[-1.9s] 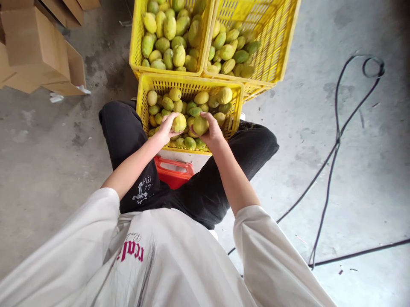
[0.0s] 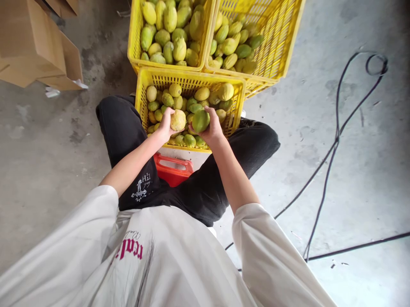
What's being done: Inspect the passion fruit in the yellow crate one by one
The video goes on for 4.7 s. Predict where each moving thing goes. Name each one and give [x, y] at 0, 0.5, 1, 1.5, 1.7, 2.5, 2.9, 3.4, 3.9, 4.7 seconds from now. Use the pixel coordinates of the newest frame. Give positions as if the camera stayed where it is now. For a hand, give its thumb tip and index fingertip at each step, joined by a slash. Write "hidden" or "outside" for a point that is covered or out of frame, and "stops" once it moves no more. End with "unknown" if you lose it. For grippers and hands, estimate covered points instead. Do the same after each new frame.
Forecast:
green passion fruit: hidden [202, 118] [200, 122] [200, 118] [200, 121] [196, 121] [196, 122] [193, 122] [197, 124] [202, 128]
left hand: [173, 105]/[179, 111] [183, 105]/[181, 111] [181, 100]/[181, 112] [178, 99]/[180, 108] [185, 100]/[181, 109] [179, 105]/[179, 111] [190, 103]/[181, 114] [183, 110]/[177, 112] [188, 115]/[182, 114] [189, 129]/[183, 119]

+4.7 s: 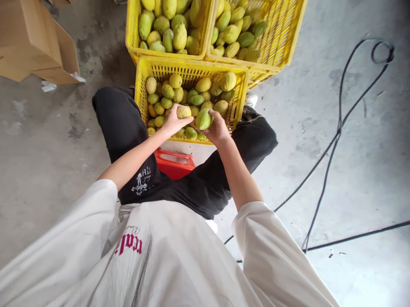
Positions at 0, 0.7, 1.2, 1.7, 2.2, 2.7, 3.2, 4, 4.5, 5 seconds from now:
small yellow passion fruit: [184, 113] [180, 139] [172, 136] [174, 133] [174, 135] [176, 134] [176, 135] [177, 136] [175, 133] [174, 133]
green passion fruit: [204, 119] [205, 138] [194, 136] [200, 138] [202, 138] [203, 137] [201, 138] [199, 137] [199, 131] [221, 69]
left hand: [191, 121]/[185, 110] [177, 145]/[183, 134] [175, 141]/[175, 130] [177, 138]/[176, 128] [174, 140]/[175, 130] [180, 140]/[178, 127] [177, 142]/[175, 129] [181, 143]/[178, 129] [175, 138]/[176, 128] [176, 135]/[176, 127]
right hand: [208, 105]/[205, 111] [211, 131]/[205, 129] [201, 130]/[196, 126] [200, 133]/[200, 132] [206, 133]/[203, 131] [210, 131]/[203, 129] [203, 130]/[198, 130] [201, 130]/[198, 129] [203, 128]/[200, 127] [227, 66]/[219, 67]

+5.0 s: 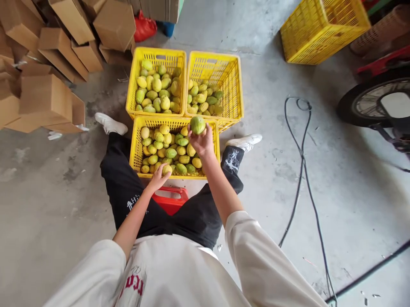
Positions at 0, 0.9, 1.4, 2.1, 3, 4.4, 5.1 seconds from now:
right hand: [201, 123]/[196, 124] [176, 166]/[173, 170] [179, 171]/[178, 174] [180, 176]/[179, 177] stops

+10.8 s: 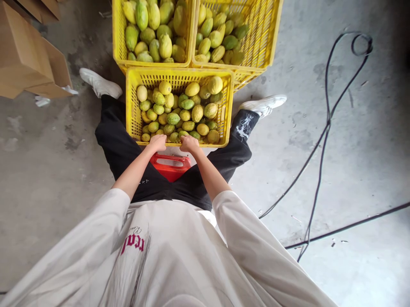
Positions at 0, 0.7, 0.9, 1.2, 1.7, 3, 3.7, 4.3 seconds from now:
left hand: [162, 147]/[165, 143] [163, 148]/[165, 143] [163, 148]/[166, 143] [162, 149]/[166, 144] [163, 149]/[168, 143] [172, 153]/[171, 143] [176, 120]/[177, 111] [176, 117]/[177, 105]

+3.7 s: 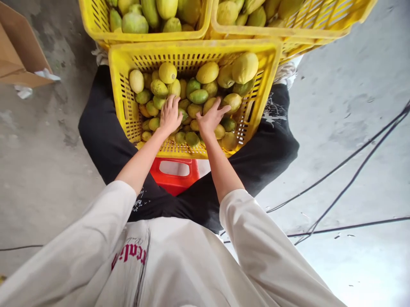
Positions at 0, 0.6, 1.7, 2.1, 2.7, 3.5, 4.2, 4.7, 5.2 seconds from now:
wrinkled yellow passion fruit: hidden hidden hidden hidden [162, 118] [164, 165] [165, 158] [165, 160] [165, 153]
wrinkled yellow passion fruit: hidden [206, 112] [199, 118] [197, 115] [194, 123] [201, 163] [194, 157] [197, 158] [197, 154]
left hand: [181, 114]/[182, 100] [180, 109]/[182, 92] [183, 112]/[182, 97] [193, 110]/[182, 97] [169, 112]/[162, 111] [154, 155]/[166, 152] [155, 146]/[167, 145] [162, 147]/[172, 147] [157, 145]/[166, 143]
right hand: [199, 113]/[216, 98] [199, 114]/[208, 102] [190, 117]/[199, 110] [190, 113]/[200, 107] [184, 122]/[191, 114] [206, 145]/[193, 152] [199, 142]/[189, 147] [198, 143]/[191, 146] [204, 141]/[194, 145]

